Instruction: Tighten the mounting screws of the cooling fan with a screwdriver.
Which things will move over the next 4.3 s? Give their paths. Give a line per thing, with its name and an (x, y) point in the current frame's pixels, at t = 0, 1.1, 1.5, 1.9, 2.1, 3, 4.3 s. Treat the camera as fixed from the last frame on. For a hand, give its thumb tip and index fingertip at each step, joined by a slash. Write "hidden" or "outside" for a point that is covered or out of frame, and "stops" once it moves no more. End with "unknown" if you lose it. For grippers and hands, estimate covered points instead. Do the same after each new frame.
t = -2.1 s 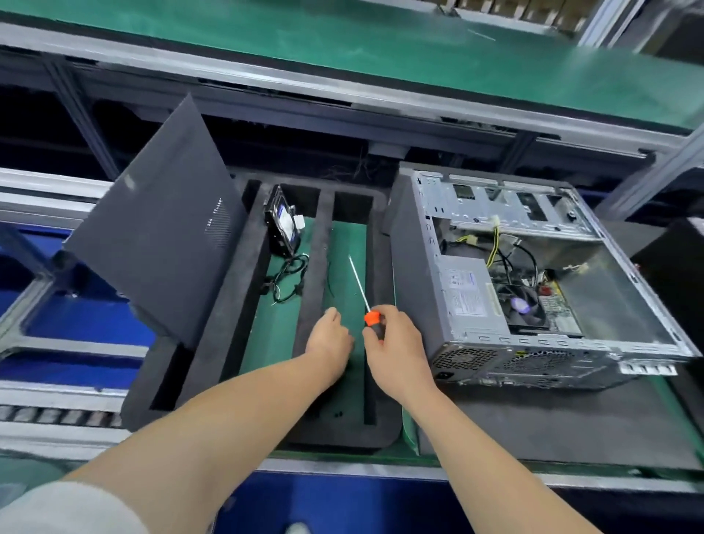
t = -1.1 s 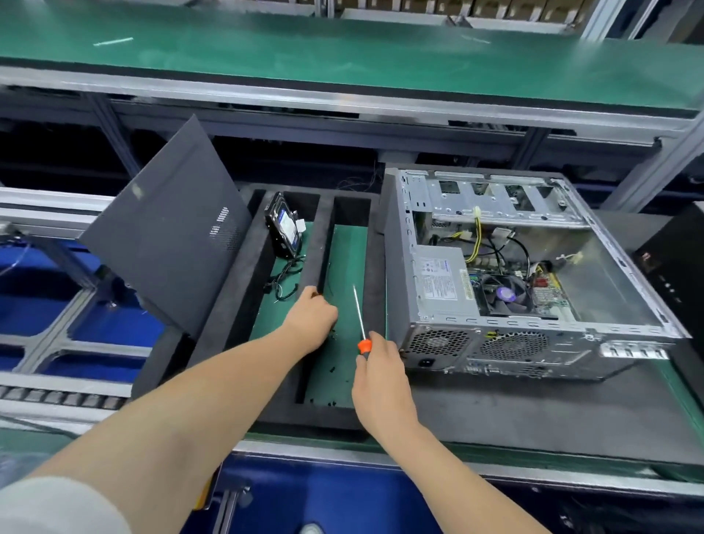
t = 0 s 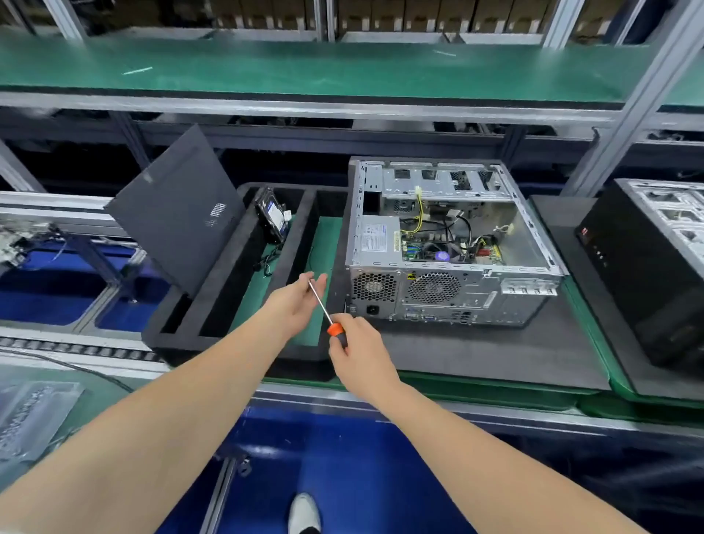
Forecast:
orange and black screwdriver: (333, 327) (443, 389) (439, 389) (431, 379) (424, 374) (417, 366) (418, 366)
small fan mounting screw: hidden (415, 331) (414, 333) (415, 319) (410, 316) (410, 307) (410, 308)
left hand: (307, 278)/(314, 276) (416, 327)/(423, 331) (419, 328)/(421, 333) (417, 317)/(423, 322) (412, 323)/(419, 319) (413, 312)/(424, 316) (417, 324)/(423, 323)
right hand: (335, 337)/(328, 323) (443, 397)/(434, 391) (440, 395)/(434, 397) (436, 381)/(425, 368) (427, 374)/(417, 362) (418, 368)/(416, 354) (418, 360)/(405, 381)

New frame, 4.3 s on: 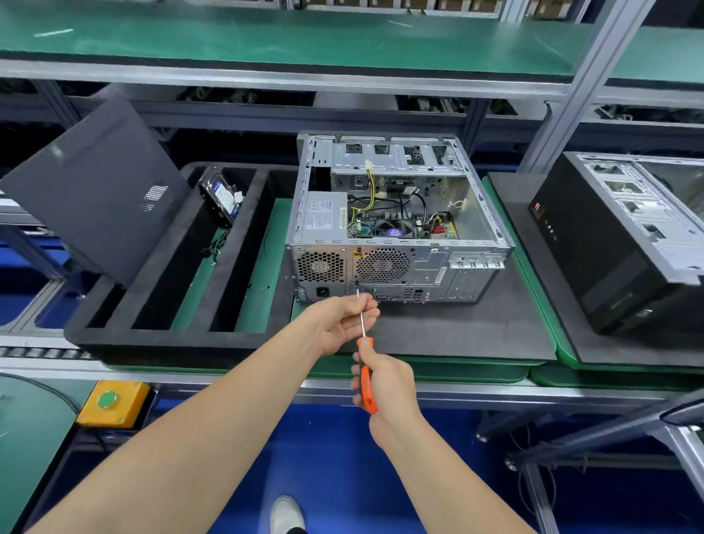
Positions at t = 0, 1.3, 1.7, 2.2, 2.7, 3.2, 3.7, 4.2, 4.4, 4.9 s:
left hand: (366, 303)/(372, 302) (405, 226)/(365, 243) stops
right hand: (365, 340)/(352, 362) (360, 340)/(372, 353) (360, 338)/(372, 352) (355, 340)/(342, 354) (369, 339)/(347, 362) (346, 344)/(342, 364) (358, 338)/(337, 354) (362, 338)/(359, 364) (364, 333)/(345, 356) (356, 340)/(362, 365)

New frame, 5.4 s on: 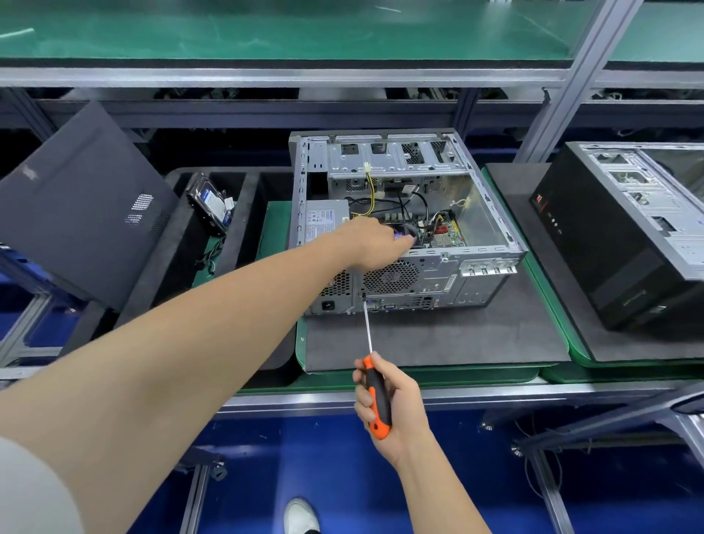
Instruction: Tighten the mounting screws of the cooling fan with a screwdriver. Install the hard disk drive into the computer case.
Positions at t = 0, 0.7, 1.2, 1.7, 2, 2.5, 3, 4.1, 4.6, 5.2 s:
orange and black screwdriver: (371, 364) (375, 361) (377, 360) (372, 362) (377, 365) (359, 366) (392, 380) (576, 210) (518, 239) (502, 258)
left hand: (406, 233)/(373, 254) (408, 238)/(392, 254) (416, 237)/(397, 244) (406, 236)/(400, 238) (406, 236)/(400, 238) (416, 238)/(403, 246) (408, 236)/(387, 255) (424, 275)/(399, 246) (419, 221)/(417, 234) (425, 209)/(428, 215)
right hand: (366, 356)/(349, 368) (365, 357)/(372, 389) (368, 361)/(370, 376) (375, 352)/(354, 370) (366, 361)/(375, 385) (362, 351)/(336, 371) (390, 368)/(379, 393) (572, 202)/(557, 224) (506, 242)/(513, 250) (495, 207)/(508, 222)

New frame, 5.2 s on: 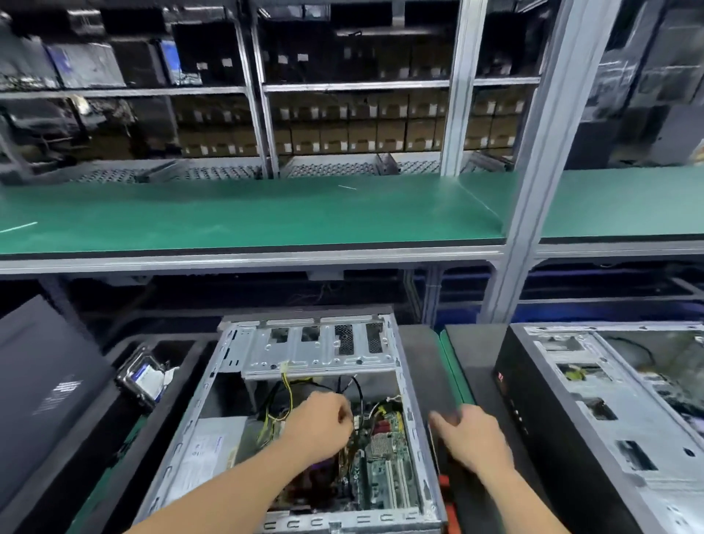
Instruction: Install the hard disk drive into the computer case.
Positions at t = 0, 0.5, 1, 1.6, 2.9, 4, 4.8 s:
hard disk drive: (144, 377) (144, 377) (144, 377) (146, 374) (158, 370) (174, 332) (323, 362)
left hand: (346, 416)/(352, 420) (180, 391)/(203, 380) (101, 410)/(97, 399) (134, 405)/(134, 382) (153, 385)/(136, 386) (130, 325)/(159, 319) (277, 338)/(287, 342)
right hand: (430, 411)/(450, 426) (327, 347)/(328, 351) (321, 349)/(322, 351) (282, 357)/(280, 360) (284, 431)/(275, 434) (207, 369)/(198, 315) (313, 377)/(310, 361)

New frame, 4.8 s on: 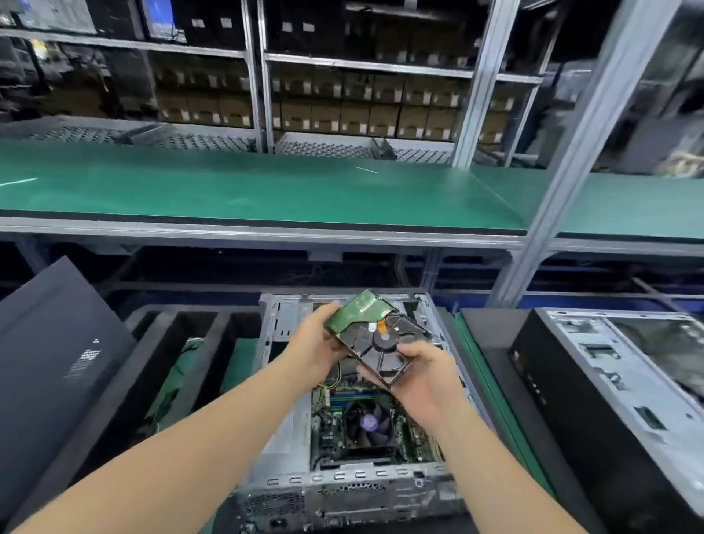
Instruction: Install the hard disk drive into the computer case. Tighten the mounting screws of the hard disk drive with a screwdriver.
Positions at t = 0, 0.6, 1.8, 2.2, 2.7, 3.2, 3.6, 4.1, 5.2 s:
hard disk drive: (376, 336) (408, 381) (405, 406) (418, 385) (415, 369) (399, 348) hidden hidden hidden
left hand: (340, 311)/(347, 316) (361, 349)/(375, 356) (385, 386)/(388, 388) (396, 360)/(398, 366) (387, 355)/(398, 360) (388, 363)/(391, 347) (374, 359)/(376, 363) (199, 331)/(212, 329) (199, 413)/(214, 410)
right hand: (392, 346)/(377, 333) (431, 391)/(415, 375) (422, 395)/(415, 393) (422, 400)/(422, 391) (415, 383)/(421, 379) (404, 382)/(408, 373) (380, 365)/(379, 361) (239, 331)/(227, 332) (233, 391)/(237, 399)

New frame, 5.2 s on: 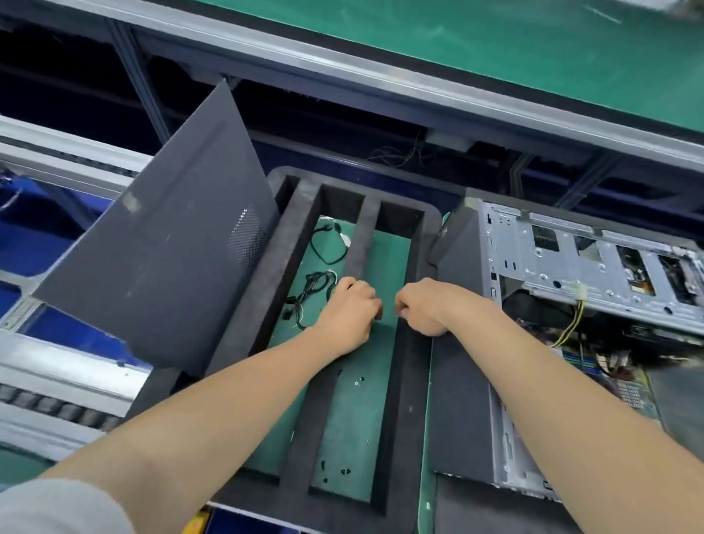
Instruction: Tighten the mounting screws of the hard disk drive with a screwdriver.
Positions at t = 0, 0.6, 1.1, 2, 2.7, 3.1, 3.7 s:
left hand: (360, 315)/(371, 314) (357, 368)/(366, 367) (383, 306)/(384, 302) (410, 278)/(404, 288) (274, 408)/(288, 389) outside outside
right hand: (411, 309)/(405, 314) (399, 316)/(397, 317) (410, 294)/(403, 285) (584, 274)/(574, 282) (341, 374)/(328, 389) outside outside

